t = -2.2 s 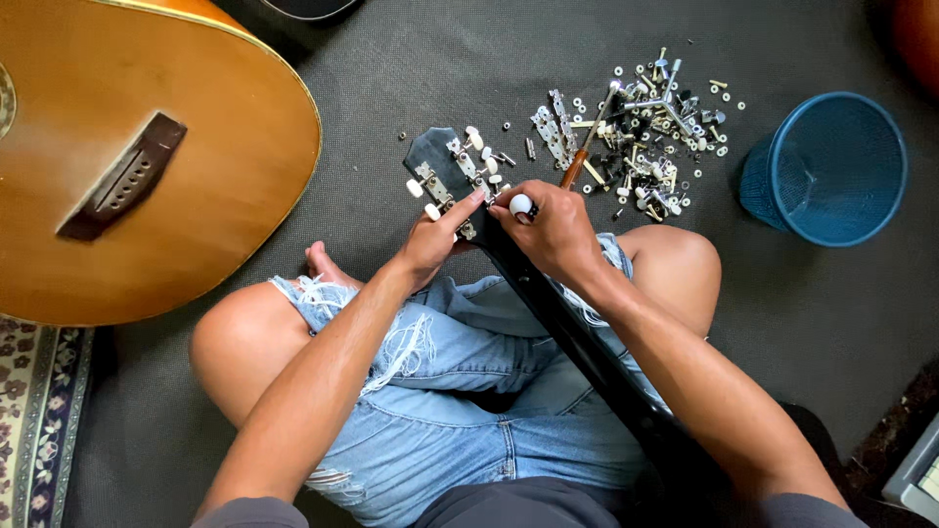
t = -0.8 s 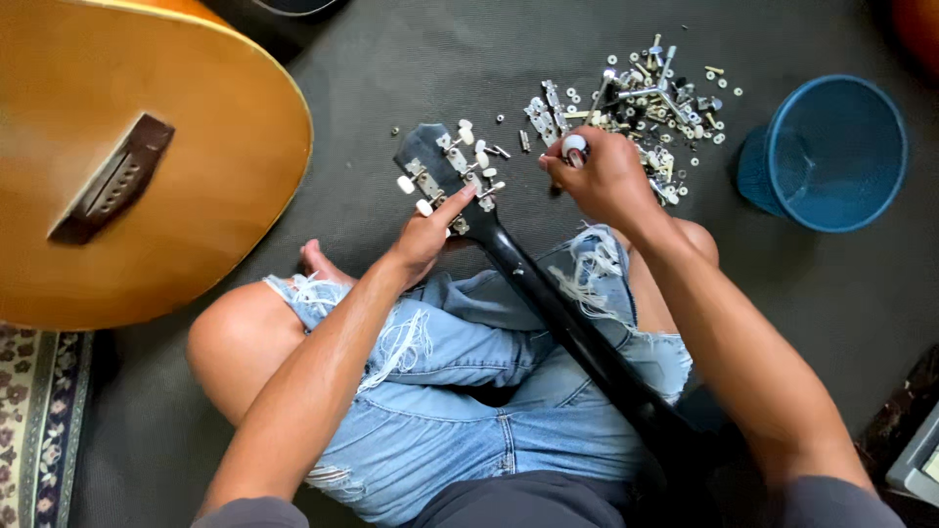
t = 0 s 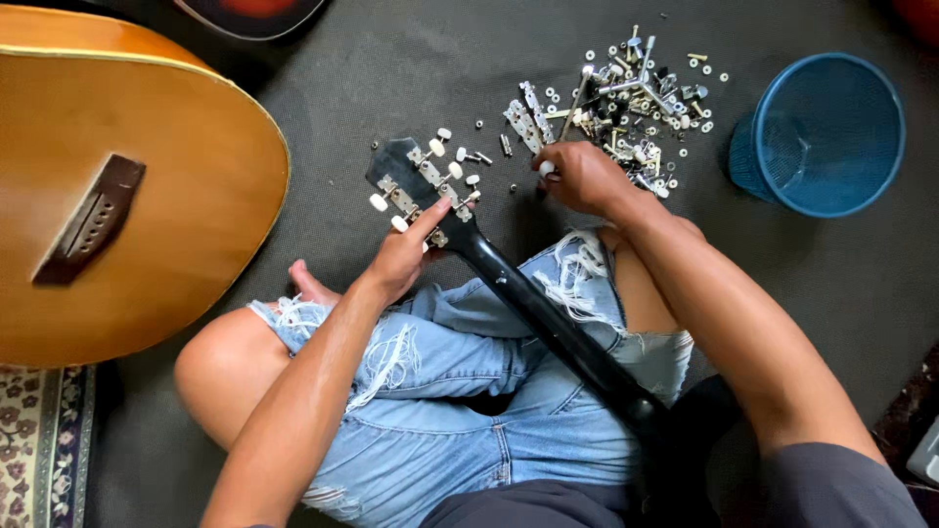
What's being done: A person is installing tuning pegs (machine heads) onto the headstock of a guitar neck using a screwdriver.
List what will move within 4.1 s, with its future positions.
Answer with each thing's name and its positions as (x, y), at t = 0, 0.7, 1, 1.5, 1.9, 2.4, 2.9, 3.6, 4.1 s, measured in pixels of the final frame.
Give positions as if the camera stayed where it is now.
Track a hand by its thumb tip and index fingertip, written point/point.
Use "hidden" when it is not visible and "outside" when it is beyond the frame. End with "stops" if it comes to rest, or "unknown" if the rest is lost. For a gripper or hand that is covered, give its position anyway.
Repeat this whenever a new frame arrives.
stars-and-stripes screwdriver: (546, 173) (520, 187) (526, 173) (533, 161) (524, 186) (504, 193) (501, 193) (502, 194) (527, 184)
left hand: (460, 190)/(458, 193) (455, 194)/(458, 195) (449, 194)/(455, 196) (446, 193)/(456, 194) (448, 196)/(455, 198) (447, 195)/(455, 199) (462, 192)/(447, 203) (466, 208)/(453, 209) (472, 209)/(458, 211)
right hand: (544, 183)/(540, 175) (525, 197)/(516, 189) (525, 183)/(520, 176) (519, 169)/(518, 156) (490, 194)/(481, 176) (472, 197)/(464, 180) (471, 201)/(464, 183) (471, 198)/(466, 177) (495, 194)/(496, 161)

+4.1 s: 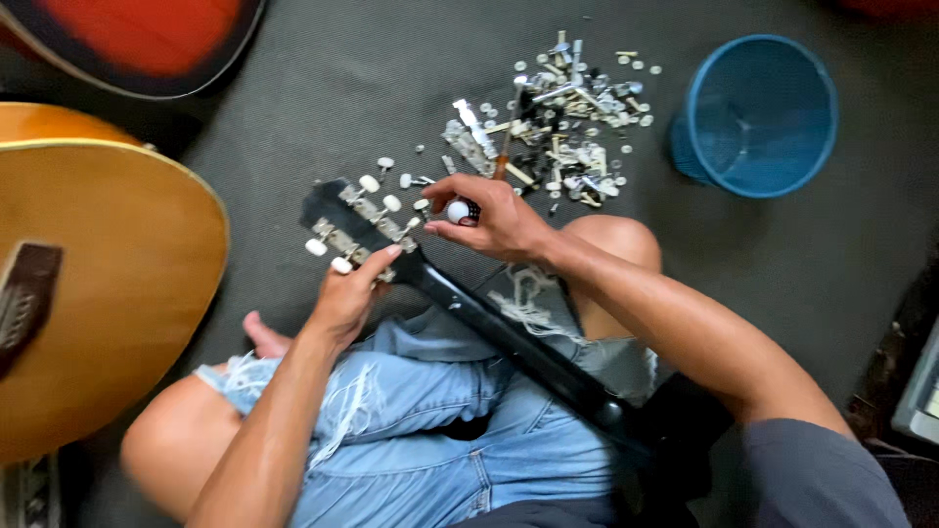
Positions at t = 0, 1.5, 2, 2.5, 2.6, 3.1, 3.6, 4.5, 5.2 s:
black acoustic guitar: (516, 348) (527, 339) (515, 342) (514, 340) (511, 341) (516, 341) (519, 343) (517, 344) (536, 337)
stars-and-stripes screwdriver: (461, 213) (582, 136) (582, 134) (590, 131) (590, 131) (592, 128) (612, 113) (642, 115) (657, 125)
left hand: (412, 243)/(400, 246) (422, 231)/(398, 242) (395, 247)/(391, 244) (394, 248)/(389, 240) (394, 248)/(390, 240) (393, 249)/(392, 236) (396, 249)/(396, 245) (397, 252)/(393, 234) (436, 232)/(412, 251)
right hand: (430, 227)/(426, 194) (570, 141)/(570, 136) (573, 139)/(570, 136) (579, 134)/(582, 129) (582, 136)/(586, 128) (584, 129)/(579, 128) (596, 110)/(592, 104) (629, 107)/(624, 99) (642, 125)/(640, 117)

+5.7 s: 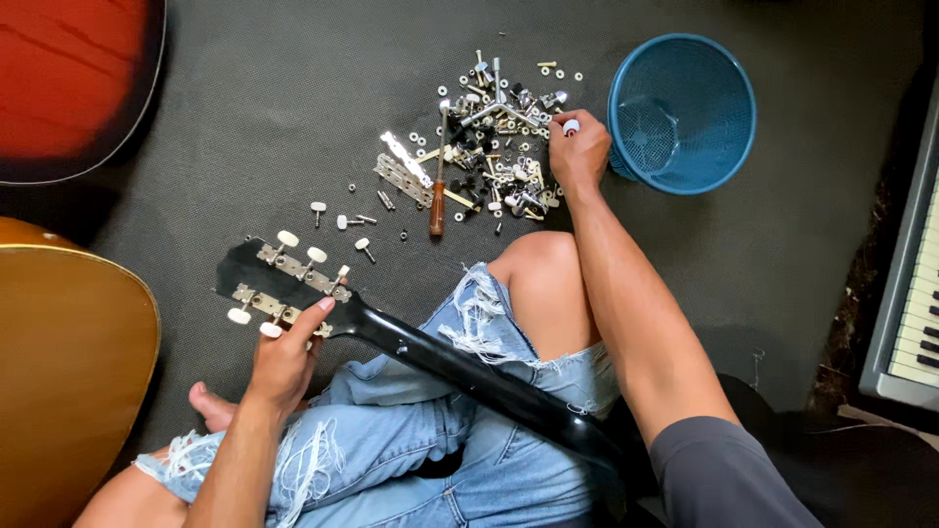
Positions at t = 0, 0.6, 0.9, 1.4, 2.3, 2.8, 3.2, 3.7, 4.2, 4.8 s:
black acoustic guitar: (469, 375) (472, 382) (472, 380) (473, 376) (444, 387) (441, 388) (438, 389) (440, 388) stops
stars-and-stripes screwdriver: (571, 128) (546, 134) (563, 160) (539, 165) (454, 228) (376, 286) (373, 293) (376, 307) (410, 243) (393, 265)
left hand: (348, 291)/(323, 314) (329, 304)/(324, 289) (349, 293)/(324, 323) (355, 286)/(331, 310) (331, 294)/(329, 306) (333, 301)/(332, 297) (332, 297)/(331, 292) (336, 297)/(337, 298) (336, 297)/(331, 304) (331, 297)/(330, 304)
right hand: (556, 130)/(556, 122) (539, 141)/(532, 138) (546, 167)/(544, 161) (532, 172)/(529, 168) (429, 248)/(420, 233) (344, 303)/(341, 296) (336, 301)/(335, 294) (343, 311)/(333, 306) (399, 256)/(396, 246) (389, 281)/(385, 275)

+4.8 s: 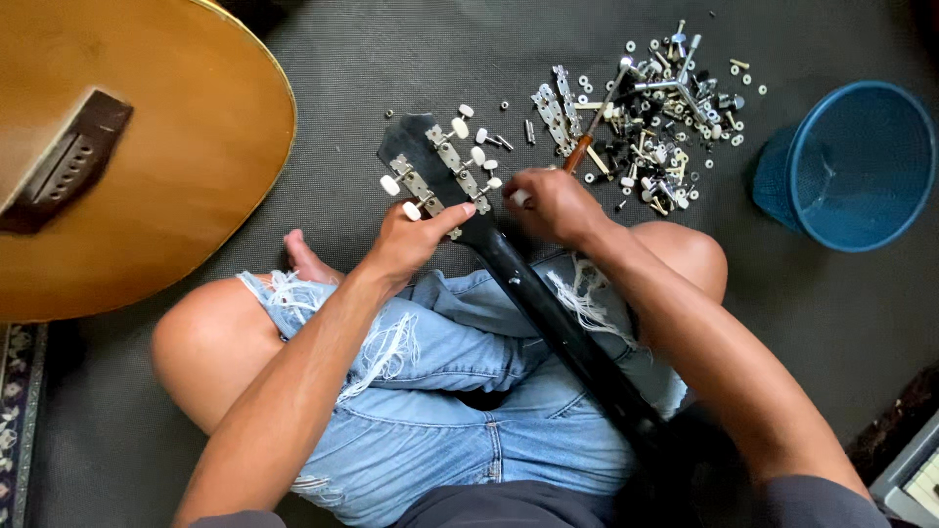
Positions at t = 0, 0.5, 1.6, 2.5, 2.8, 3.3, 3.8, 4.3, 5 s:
stars-and-stripes screwdriver: (521, 201) (549, 211) (522, 227) (520, 225) (511, 240) (523, 234) (536, 219) (540, 210) (525, 218)
right hand: (511, 215)/(508, 207) (500, 210)/(498, 198) (479, 214)/(479, 204) (483, 211)/(480, 204) (489, 219)/(480, 213) (498, 228)/(482, 211) (491, 220)/(483, 199) (497, 216)/(494, 201) (488, 207)/(482, 197)

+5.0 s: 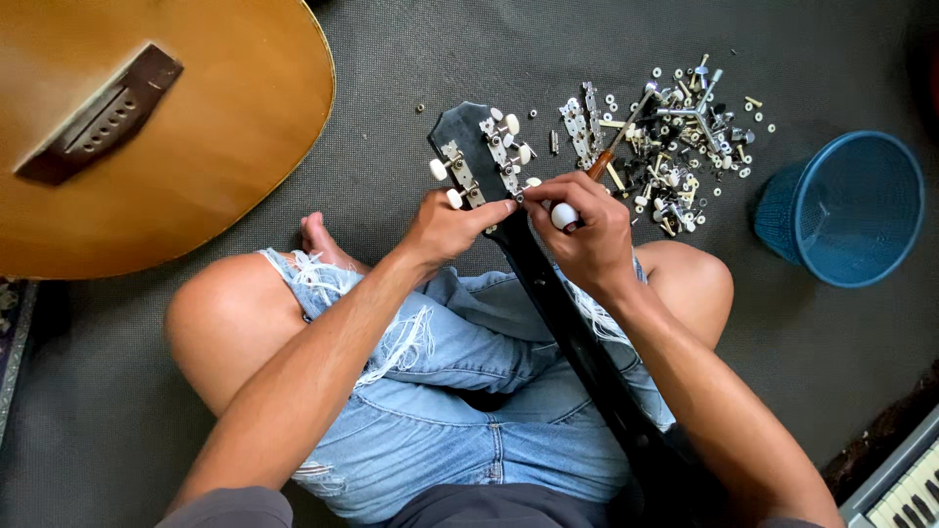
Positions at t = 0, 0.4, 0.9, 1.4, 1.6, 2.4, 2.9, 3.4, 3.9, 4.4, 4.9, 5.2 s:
stars-and-stripes screwdriver: (565, 217) (560, 219) (561, 225) (626, 191) (641, 217) (589, 202) (585, 204) (557, 206) stops
right hand: (529, 204)/(524, 193) (526, 204)/(525, 195) (526, 213)/(520, 202) (585, 183)/(577, 155) (657, 162)/(662, 128) (598, 177)/(605, 183) (591, 183)/(599, 185) (561, 224)/(564, 185) (558, 213)/(585, 196) (553, 224)/(568, 201) (561, 211)/(588, 193) (555, 219)/(584, 199)

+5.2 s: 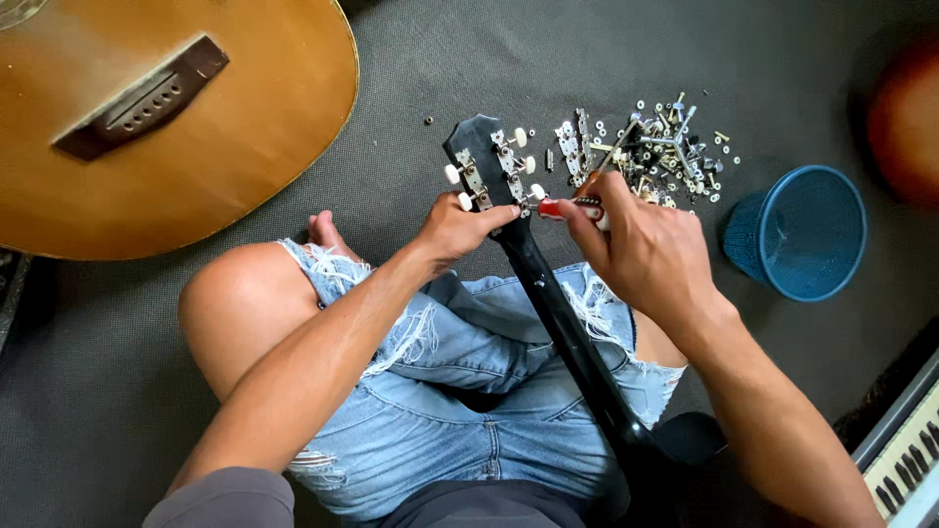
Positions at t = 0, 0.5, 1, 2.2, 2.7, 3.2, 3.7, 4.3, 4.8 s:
left hand: (527, 213)/(513, 213) (523, 216)/(508, 214) (524, 212)/(508, 207) (520, 213)/(501, 220) (517, 212)/(501, 215) (515, 211)/(497, 217) (505, 219)/(489, 223) (538, 193)/(514, 208) (541, 195)/(527, 206)
right hand: (567, 215)/(590, 201) (568, 231)/(581, 203) (571, 230)/(588, 192) (549, 213)/(585, 211) (559, 219)/(576, 201) (558, 222)/(577, 203) (557, 208)/(579, 207) (578, 237)/(585, 196) (582, 230)/(583, 192)

